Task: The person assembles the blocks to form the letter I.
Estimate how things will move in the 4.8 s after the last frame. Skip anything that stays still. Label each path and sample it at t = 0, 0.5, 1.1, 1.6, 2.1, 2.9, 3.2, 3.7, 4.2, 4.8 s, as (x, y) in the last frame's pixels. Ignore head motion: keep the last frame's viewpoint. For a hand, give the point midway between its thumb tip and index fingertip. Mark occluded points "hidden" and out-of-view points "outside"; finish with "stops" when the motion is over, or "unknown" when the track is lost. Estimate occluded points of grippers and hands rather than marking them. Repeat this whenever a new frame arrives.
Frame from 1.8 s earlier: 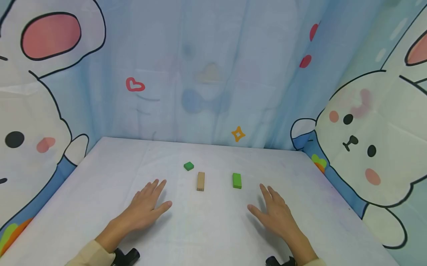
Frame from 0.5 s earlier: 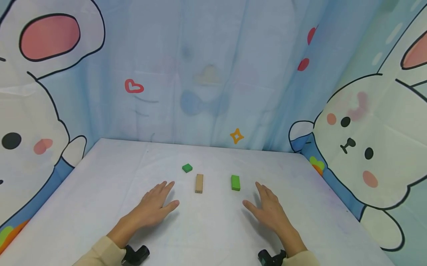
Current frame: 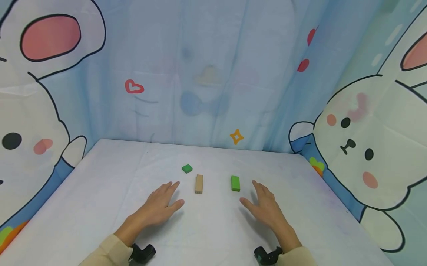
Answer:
left hand: (193, 189) (195, 187) (197, 184) (200, 182) (204, 181) (208, 180) (210, 180) stops
right hand: (258, 188) (256, 187) (255, 185) (255, 183) (254, 181) (254, 181) (253, 181) (251, 181) (248, 181) (248, 180)

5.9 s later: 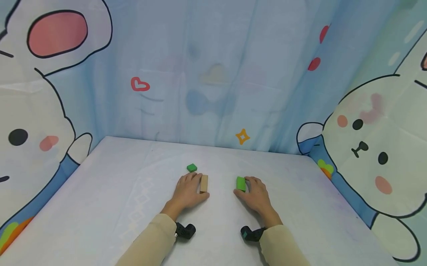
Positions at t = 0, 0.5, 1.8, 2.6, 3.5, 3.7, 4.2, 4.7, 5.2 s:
light green rectangular block: (241, 184) (242, 184) (240, 186) (233, 192) (229, 197) (227, 198) (226, 201) (221, 204) (215, 209)
right hand: (253, 182) (253, 182) (250, 184) (244, 190) (239, 195) (238, 196) (236, 198) (231, 202) (225, 207)

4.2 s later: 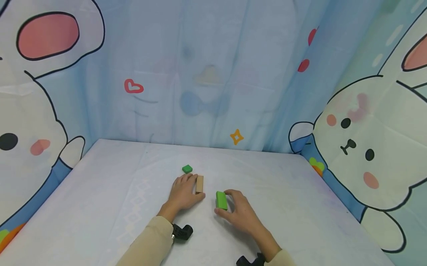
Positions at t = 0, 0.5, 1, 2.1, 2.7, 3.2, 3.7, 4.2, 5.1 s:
light green rectangular block: (222, 200) (216, 204) (211, 209) (206, 215) stops
right hand: (231, 197) (226, 201) (221, 206) (216, 214) (215, 215) (215, 215) (215, 215) (215, 213) (217, 219)

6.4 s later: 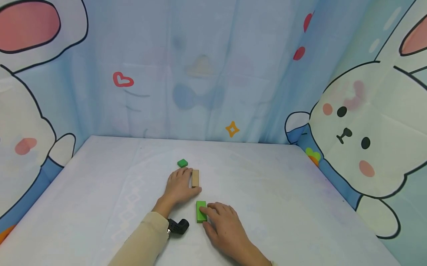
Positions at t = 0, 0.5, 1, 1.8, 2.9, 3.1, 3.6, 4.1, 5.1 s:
plain wooden rectangular block: (195, 179) (195, 179) (197, 181) (199, 185) (199, 188) (199, 189) stops
left hand: (208, 176) (208, 177) (210, 179) (212, 183) (211, 182) (211, 183) (212, 185) stops

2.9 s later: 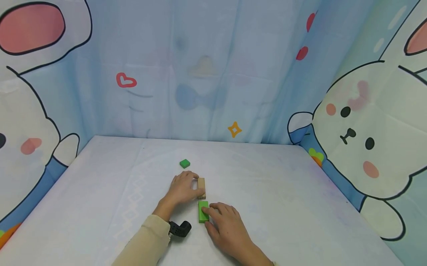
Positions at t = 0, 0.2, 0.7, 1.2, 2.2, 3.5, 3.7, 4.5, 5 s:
left hand: (213, 182) (213, 183) (214, 185) (214, 187) (215, 187) (213, 184) (213, 183) (209, 174) (203, 169)
right hand: (215, 213) (215, 213) (215, 213) (215, 213) (215, 213) (216, 210) (217, 209) (216, 194) (214, 194)

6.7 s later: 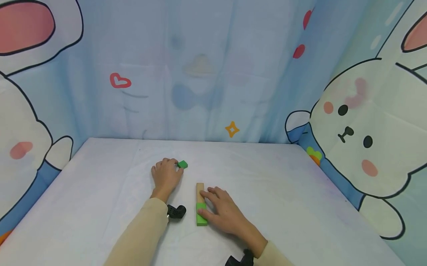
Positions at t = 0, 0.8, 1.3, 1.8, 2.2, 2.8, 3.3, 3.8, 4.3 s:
small dark green square block: (183, 165) (184, 166) (191, 166) (198, 170) (199, 172) stops
left hand: (193, 164) (194, 165) (201, 165) (208, 168) (209, 169) stops

